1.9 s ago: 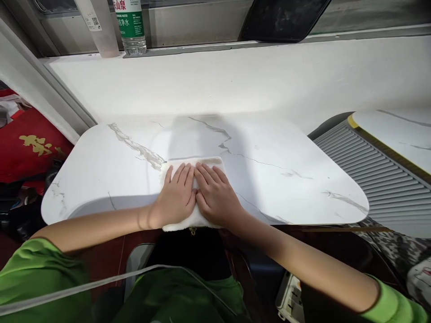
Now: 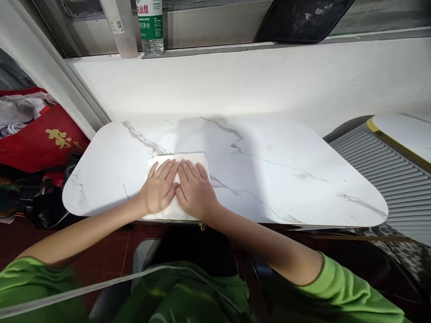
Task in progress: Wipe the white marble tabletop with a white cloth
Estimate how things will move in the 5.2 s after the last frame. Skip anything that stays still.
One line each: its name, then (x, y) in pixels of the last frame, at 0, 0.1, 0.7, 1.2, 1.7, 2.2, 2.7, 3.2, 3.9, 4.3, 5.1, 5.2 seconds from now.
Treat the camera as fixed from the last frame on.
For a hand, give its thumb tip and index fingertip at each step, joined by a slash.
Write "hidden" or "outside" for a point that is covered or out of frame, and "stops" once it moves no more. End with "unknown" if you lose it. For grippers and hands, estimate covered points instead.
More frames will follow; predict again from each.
white folded cloth: (176, 187) (174, 190) (163, 148) (164, 130) (161, 150) (139, 192) (140, 165) (145, 133) (126, 133) (113, 146) (95, 198) (95, 198)
left hand: (176, 182)/(180, 164) (173, 187)/(177, 168) (160, 146)/(164, 134) (162, 126)/(167, 118) (159, 146)/(163, 135) (137, 188)/(142, 169) (138, 163)/(141, 149) (143, 130)/(149, 122) (124, 129)/(131, 121) (111, 144)/(118, 134) (91, 195)/(99, 174) (91, 195)/(100, 173)
right hand: (179, 183)/(178, 165) (176, 188)/(174, 169) (164, 144)/(162, 135) (165, 125)/(165, 118) (160, 146)/(163, 134) (136, 191)/(142, 170) (138, 163)/(141, 148) (145, 129)/(147, 124) (125, 128)/(131, 121) (112, 143)/(119, 132) (91, 197)/(100, 174) (91, 197)/(100, 173)

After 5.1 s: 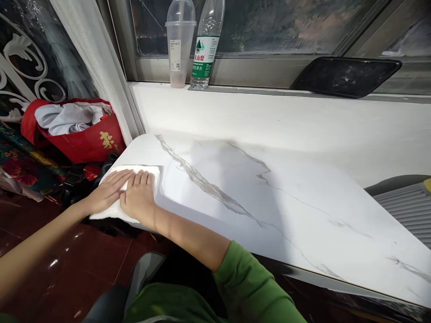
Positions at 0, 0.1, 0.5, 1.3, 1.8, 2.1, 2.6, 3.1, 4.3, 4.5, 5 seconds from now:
white folded cloth: (125, 194) (125, 194) (131, 183) (156, 144) (159, 170) (167, 199) (175, 163) (182, 147) (214, 184) (216, 166) (220, 154)
left hand: (122, 190)/(133, 173) (123, 190)/(133, 173) (129, 178)/(138, 164) (157, 141)/(161, 134) (157, 169)/(161, 157) (164, 195)/(171, 179) (173, 162)/(176, 152) (181, 146)/(185, 138) (214, 181)/(216, 167) (215, 162)/(217, 152) (219, 151)/(221, 141)
right hand: (123, 192)/(134, 173) (123, 192)/(134, 173) (130, 179)/(138, 164) (159, 141)/(162, 134) (160, 169)/(163, 156) (166, 197)/(170, 178) (177, 161)/(177, 151) (184, 146)/(185, 137) (219, 181)/(214, 167) (219, 163)/(217, 152) (223, 152)/(222, 143)

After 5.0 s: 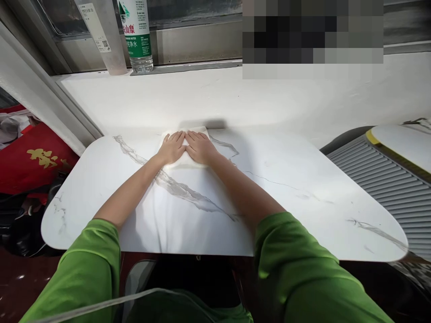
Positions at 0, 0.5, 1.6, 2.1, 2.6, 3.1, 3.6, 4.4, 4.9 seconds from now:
white folded cloth: (186, 148) (209, 201) (222, 146) (230, 172) (278, 226) (269, 174) (251, 148) (212, 200) (207, 168)
left hand: (183, 146)/(184, 134) (211, 198)/(208, 176) (221, 141)/(220, 129) (232, 168)/(229, 151) (287, 227)/(272, 195) (271, 171)/(266, 154) (251, 143)/(249, 131) (211, 198)/(211, 176) (201, 165)/(199, 150)
right hand: (187, 146)/(185, 135) (214, 198)/(207, 176) (224, 141)/(219, 131) (234, 169)/(228, 153) (285, 223)/(275, 192) (273, 171)/(264, 154) (254, 145)/(250, 133) (215, 198)/(209, 177) (223, 137)/(216, 129)

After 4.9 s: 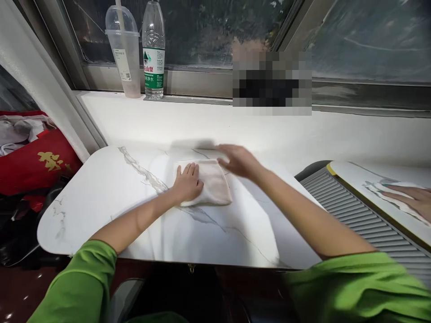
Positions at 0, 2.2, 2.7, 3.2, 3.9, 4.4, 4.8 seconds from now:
white folded cloth: (204, 183) (202, 171) stops
left hand: (198, 179)/(197, 166) (197, 168)/(197, 158) (197, 167)/(197, 158) (197, 167)/(197, 158) (197, 167)/(197, 157) (198, 168)/(196, 157) (196, 165)/(195, 157)
right hand: (219, 158)/(213, 150) (276, 87)/(267, 76) (264, 96)/(267, 78) (273, 83)/(270, 72) (283, 80)/(277, 73) (223, 144)/(215, 138) (203, 160)/(197, 156)

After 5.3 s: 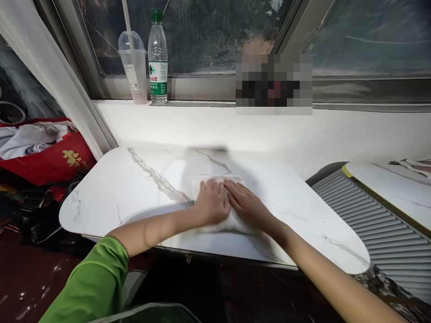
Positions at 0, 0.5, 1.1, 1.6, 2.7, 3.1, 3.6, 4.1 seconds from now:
white folded cloth: (226, 204) (259, 207) (247, 165) (240, 180) (212, 164) (210, 171) (186, 218) (182, 175)
left hand: (228, 200)/(222, 184) (268, 203)/(261, 187) (251, 158)/(249, 152) (241, 175)/(241, 165) (211, 159)/(213, 152) (210, 166)/(211, 158) (187, 213)/(191, 197) (181, 170)/(186, 163)
right hand: (229, 194)/(219, 184) (266, 197)/(256, 187) (253, 157)/(245, 153) (245, 173)/(240, 165) (216, 157)/(211, 153) (215, 164)/(212, 158) (192, 211)/(189, 194) (186, 168)/(183, 163)

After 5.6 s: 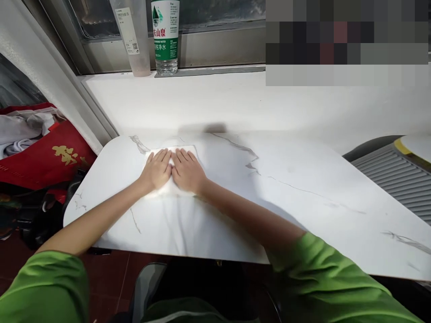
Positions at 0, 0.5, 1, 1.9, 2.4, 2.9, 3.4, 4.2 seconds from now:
white folded cloth: (172, 171) (169, 153) (133, 202) (126, 160) (138, 153) (152, 187) (175, 194) (182, 156)
left hand: (168, 164)/(171, 153) (166, 147)/(170, 138) (132, 194)/(141, 177) (125, 154)/(129, 145) (135, 144)/(140, 138) (149, 182)/(152, 167) (173, 187)/(175, 171) (180, 151)/(182, 142)
right hand: (173, 167)/(172, 154) (170, 149)/(171, 139) (133, 199)/(139, 178) (127, 155)/(129, 145) (137, 147)/(140, 138) (151, 185)/(151, 169) (176, 191)/(174, 173) (185, 155)/(182, 144)

